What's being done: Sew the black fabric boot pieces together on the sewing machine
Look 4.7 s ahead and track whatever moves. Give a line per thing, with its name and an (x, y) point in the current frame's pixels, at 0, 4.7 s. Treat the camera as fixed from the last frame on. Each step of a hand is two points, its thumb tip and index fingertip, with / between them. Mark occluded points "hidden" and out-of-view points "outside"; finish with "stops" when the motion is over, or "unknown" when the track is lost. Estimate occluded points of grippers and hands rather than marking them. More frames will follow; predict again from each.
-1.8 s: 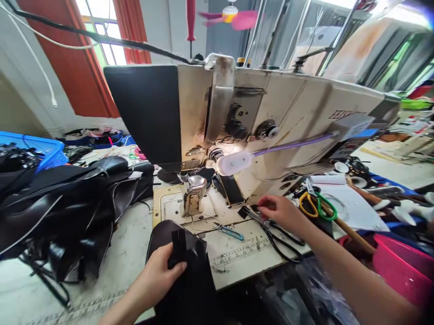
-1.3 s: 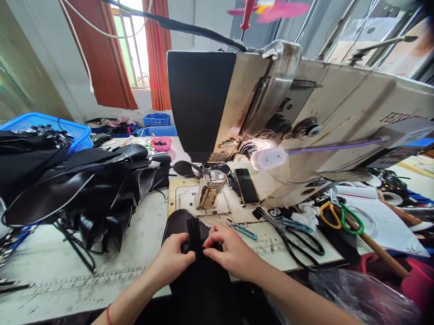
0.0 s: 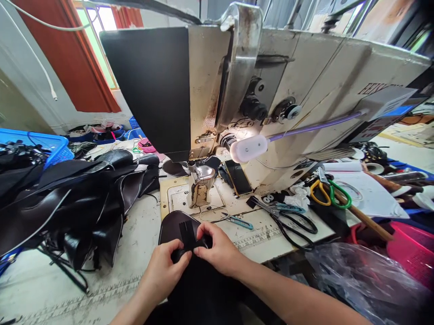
black fabric boot piece: (190, 266) (210, 185)
left hand: (190, 250)/(182, 260) (196, 166)/(189, 172)
right hand: (198, 251)/(199, 239) (217, 189)/(210, 177)

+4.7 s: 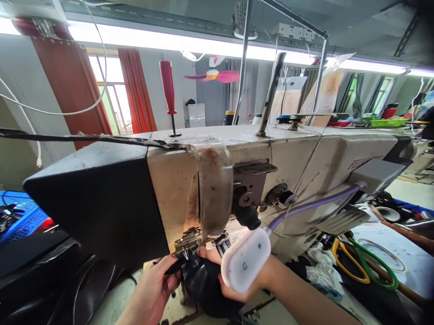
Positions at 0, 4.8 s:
black fabric boot piece: (202, 284) outside
left hand: (182, 255)/(174, 260) outside
right hand: (213, 291)/(203, 264) outside/(322, 323)

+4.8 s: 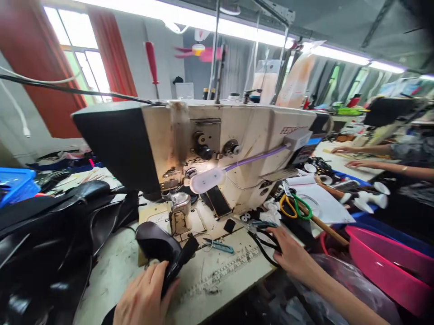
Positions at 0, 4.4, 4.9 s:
black fabric boot piece: (163, 262) (170, 266) (152, 283)
black-handled scissors: (262, 239) (247, 235) (247, 235)
left hand: (170, 276)/(167, 264) (159, 277)/(179, 251) (164, 311)/outside
right hand: (273, 252)/(261, 235) (235, 213)/(238, 216) (200, 245)/(203, 238)

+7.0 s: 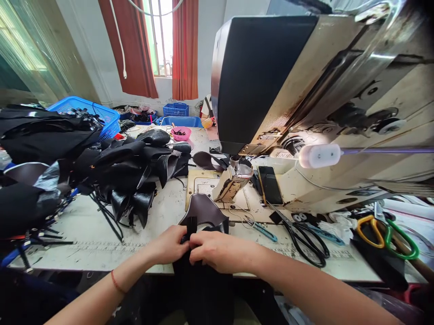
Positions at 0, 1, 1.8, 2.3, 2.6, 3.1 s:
black fabric boot piece: (202, 271) (199, 266) (203, 263) (206, 264) (208, 253) (236, 207)
left hand: (191, 242)/(189, 247) (188, 251)/(187, 251) (195, 243)/(190, 250) (198, 243)/(191, 249) (202, 235)/(197, 241) (237, 194)/(230, 195)
right hand: (205, 261)/(193, 268) (199, 244)/(201, 244) (197, 244)/(203, 238) (201, 244)/(205, 238) (207, 237)/(211, 228) (278, 227)/(249, 211)

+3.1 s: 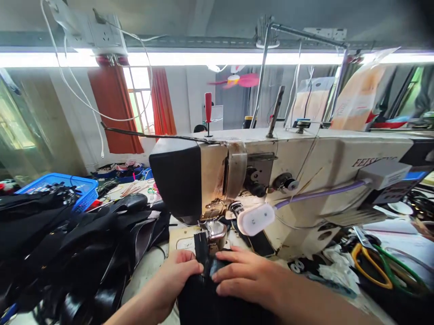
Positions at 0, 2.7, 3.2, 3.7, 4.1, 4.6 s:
black fabric boot piece: (205, 291) (221, 250) (211, 253) (219, 245) (210, 250) (216, 248)
left hand: (205, 268)/(201, 270) (208, 227)/(207, 229) (204, 228)/(205, 233) (204, 224)/(205, 231) (206, 228)/(203, 239) (200, 228)/(197, 228)

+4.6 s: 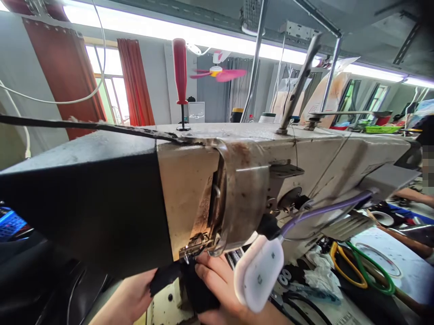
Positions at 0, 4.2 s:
black fabric boot piece: (197, 291) outside
black-handled scissors: (294, 305) (290, 317)
left hand: (174, 264)/(170, 262) outside
right hand: (199, 298)/(195, 267) outside/(287, 303)

